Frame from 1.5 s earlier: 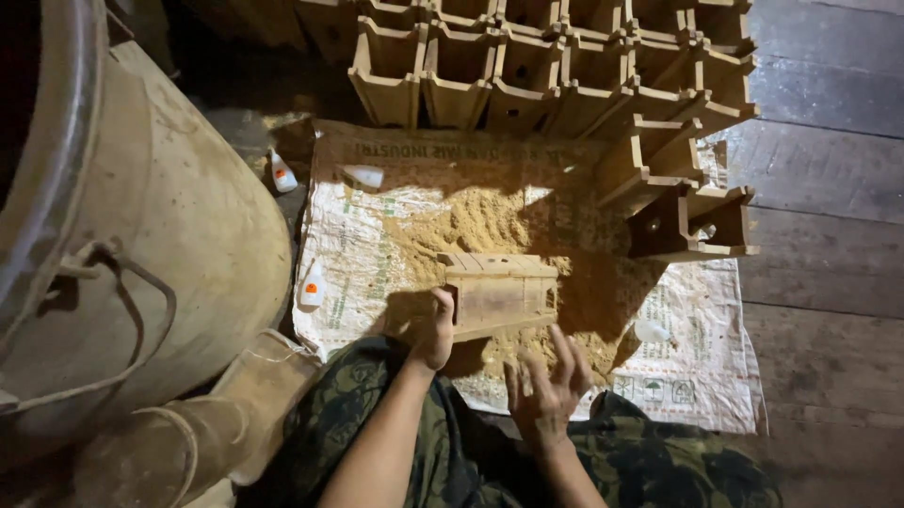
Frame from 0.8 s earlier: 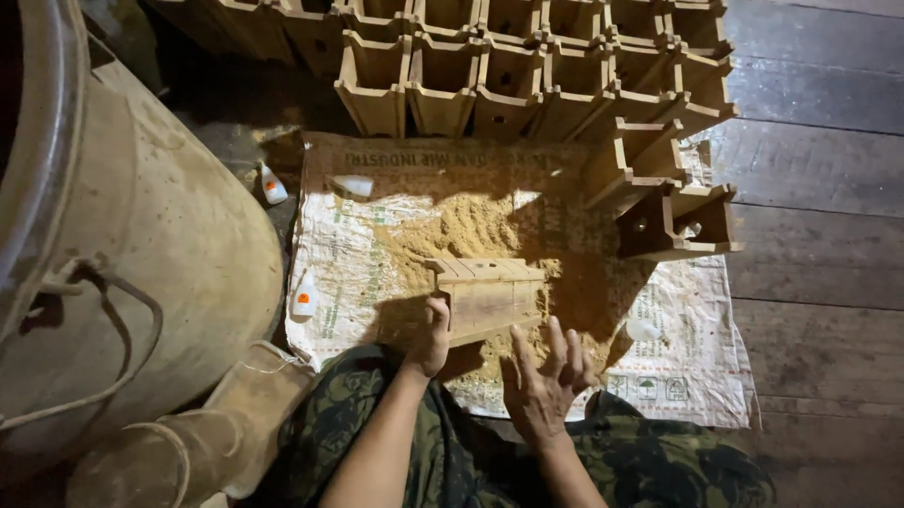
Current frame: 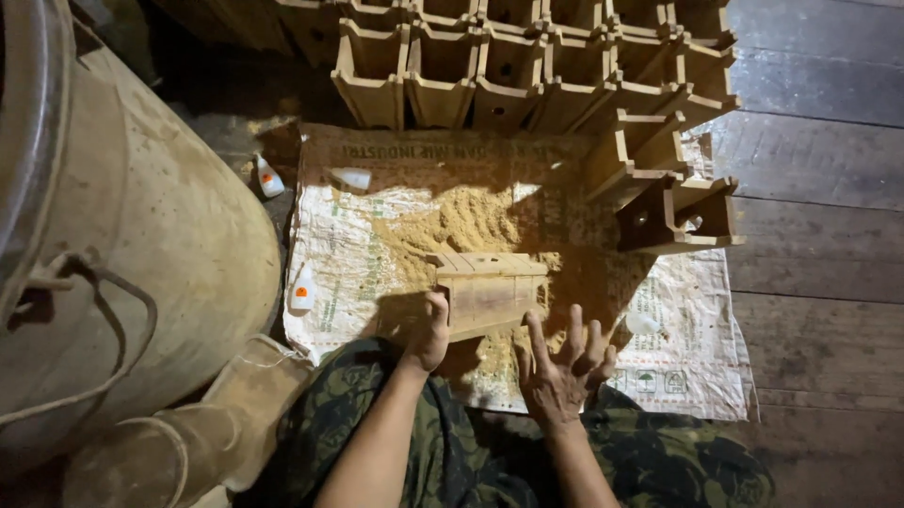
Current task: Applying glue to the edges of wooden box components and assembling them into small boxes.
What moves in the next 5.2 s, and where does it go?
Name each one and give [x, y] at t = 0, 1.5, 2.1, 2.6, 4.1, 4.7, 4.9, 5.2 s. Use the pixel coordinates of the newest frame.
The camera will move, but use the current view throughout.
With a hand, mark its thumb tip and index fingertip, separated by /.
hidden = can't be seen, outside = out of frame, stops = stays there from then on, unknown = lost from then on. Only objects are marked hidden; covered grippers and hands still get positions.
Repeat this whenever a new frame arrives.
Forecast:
small white glue bottle: [641, 323] [641, 323] [571, 340] [483, 351] [477, 359] [451, 364] stops
left hand: [438, 298]/[439, 305] [430, 286]/[444, 295] [436, 285]/[444, 276] [428, 294]/[445, 283] [428, 288]/[441, 316] [419, 291]/[442, 285] [422, 285]/[469, 275] [424, 287]/[459, 274]
right hand: [524, 339]/[540, 310] [617, 347]/[643, 347] [563, 341]/[565, 337] [492, 369]/[495, 344] [488, 361]/[498, 344] [466, 368]/[472, 351] stops

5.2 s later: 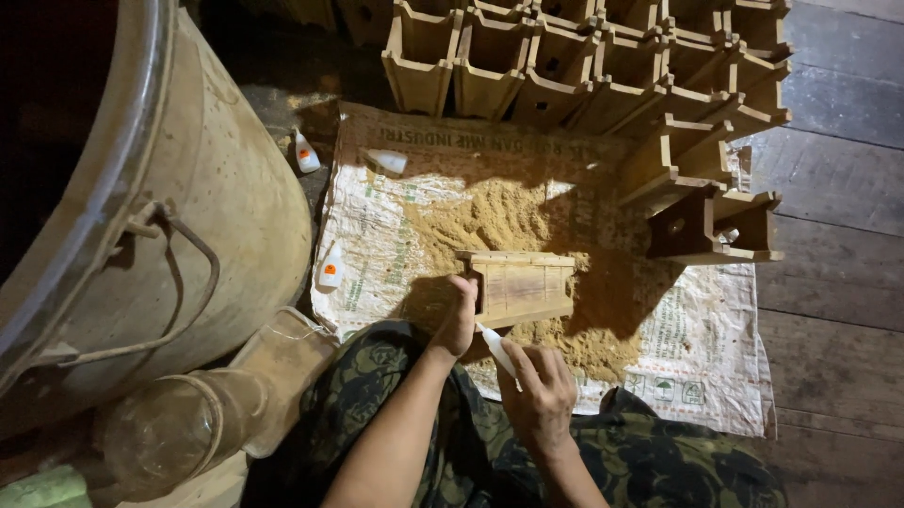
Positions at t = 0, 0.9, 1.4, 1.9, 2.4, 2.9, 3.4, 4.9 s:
small white glue bottle: [499, 349] [496, 350] [507, 350] [520, 346] [520, 347] [532, 345] [545, 343] [583, 341]
left hand: [460, 274]/[492, 264] [460, 274]/[500, 264] [458, 274]/[508, 264] [458, 274]/[509, 271] [463, 275]/[503, 275] [460, 275]/[506, 268] [460, 274]/[508, 268] [459, 279]/[480, 278]
right hand: [500, 355]/[503, 341] [496, 355]/[500, 342] [507, 354]/[511, 342] [518, 350]/[524, 340] [519, 350]/[525, 341] [529, 347]/[537, 340] [543, 344]/[550, 340] [581, 336]/[587, 335]

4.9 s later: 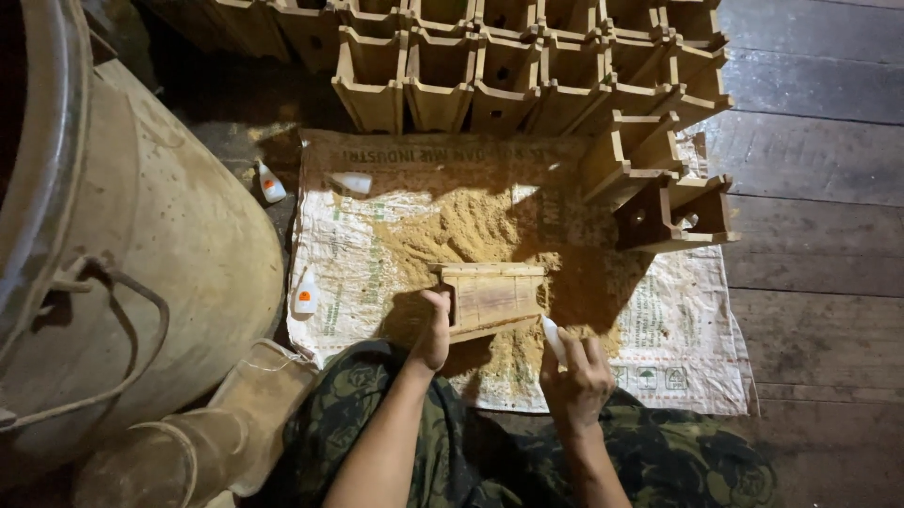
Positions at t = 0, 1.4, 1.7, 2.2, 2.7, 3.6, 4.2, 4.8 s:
open-ended wooden box: [492, 299] [471, 298] [479, 296] [446, 265] [463, 302] [515, 348] [510, 343] [500, 337]
small white glue bottle: [554, 340] [574, 337] [584, 337] [645, 318] stops
left hand: [428, 292]/[453, 288] [438, 310]/[435, 294] [456, 312]/[453, 302] [443, 296]/[434, 304] [434, 298]/[424, 295] [467, 343]/[500, 327] [492, 361]/[472, 337] [492, 358]/[468, 336]
right hand: [554, 335]/[559, 334] [579, 344]/[580, 335] [584, 346]/[592, 336] [631, 323]/[648, 317] [639, 335]/[665, 314] [559, 337]/[556, 351] [559, 339]/[567, 324] [527, 375]/[530, 368]

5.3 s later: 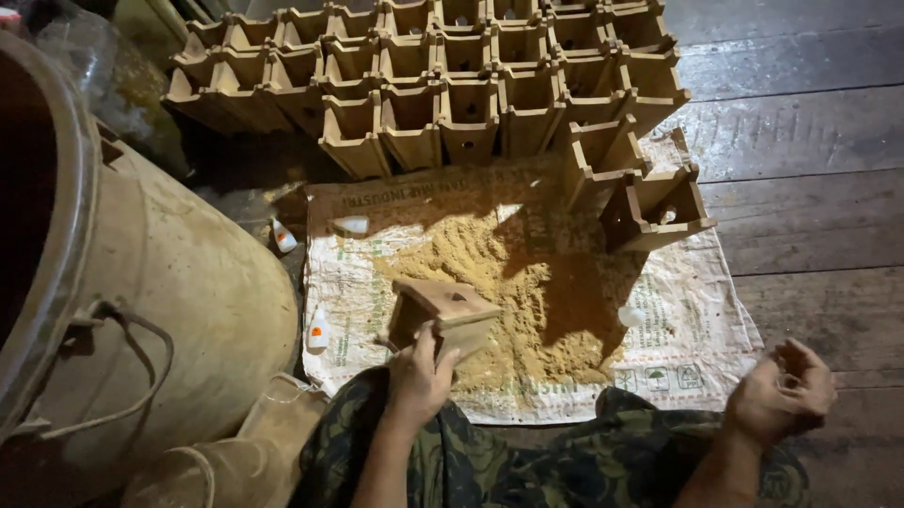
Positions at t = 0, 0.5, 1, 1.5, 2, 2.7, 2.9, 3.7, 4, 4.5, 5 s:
open-ended wooden box: [445, 319] [446, 313] [451, 323] [456, 326] [453, 331] [461, 333] [464, 332] [480, 340] [479, 342] [483, 349] [473, 331]
left hand: [458, 350]/[447, 325] [492, 341]/[470, 307] [468, 311]/[472, 296] [476, 315]/[470, 300] [460, 309]/[461, 273] [436, 310]/[455, 263] [442, 315]/[452, 257] [467, 318]/[468, 290] [464, 318]/[466, 291] [467, 328]/[465, 302] [456, 312]/[449, 291]
right hand: [772, 366]/[781, 342] [574, 333]/[569, 314] [560, 337]/[548, 328] [522, 323]/[523, 323] [534, 325]/[534, 322] [500, 322]/[500, 318] [499, 321]/[502, 318] [518, 309]/[521, 302] [512, 314]/[517, 305] [536, 322]/[537, 314] [545, 320]/[545, 315]

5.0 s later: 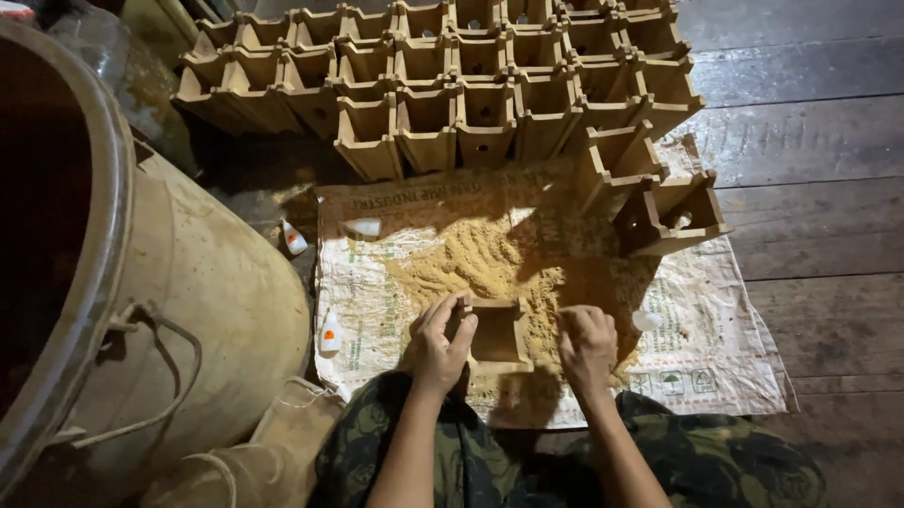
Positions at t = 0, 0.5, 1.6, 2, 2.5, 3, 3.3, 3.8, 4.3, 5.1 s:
open-ended wooden box: [493, 334] [488, 334] [488, 331] [490, 331] [476, 327] [480, 328] stops
left hand: [476, 315]/[468, 295] [466, 313]/[464, 288] [463, 312]/[463, 286] [460, 312]/[462, 288] [454, 306]/[450, 287] [456, 310]/[453, 289] [461, 311]/[458, 290] [460, 312]/[460, 290] [454, 308]/[454, 287] [458, 304]/[455, 285]
right hand: [559, 323]/[559, 318] [476, 302]/[477, 300] [465, 293]/[465, 276] [470, 290]/[470, 274] [543, 307]/[545, 293] [563, 357]/[560, 352] [549, 351]/[546, 353] [524, 353]/[525, 350] [531, 366]/[532, 349] [509, 348]/[513, 329]

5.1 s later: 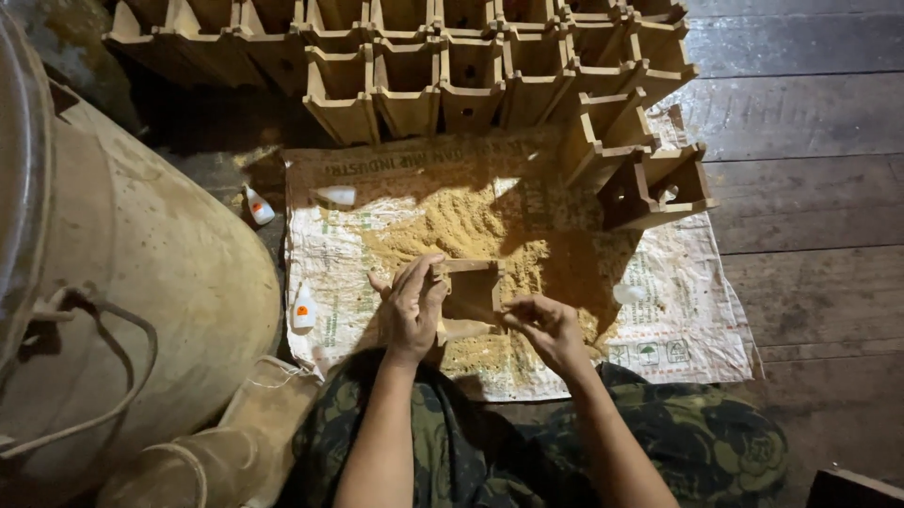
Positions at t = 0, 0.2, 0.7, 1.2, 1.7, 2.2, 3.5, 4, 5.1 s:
small white glue bottle: [627, 294] [627, 294] [627, 294] [627, 294] [627, 294] [627, 294] [627, 294] [626, 307] [556, 334]
right hand: [498, 325]/[501, 305] [502, 320]/[504, 305] [555, 340]/[541, 322] [486, 333]/[491, 329] [476, 342]/[462, 332] [479, 340]/[463, 325] [619, 314]/[670, 308] [611, 302]/[620, 306] [544, 344]/[558, 322]

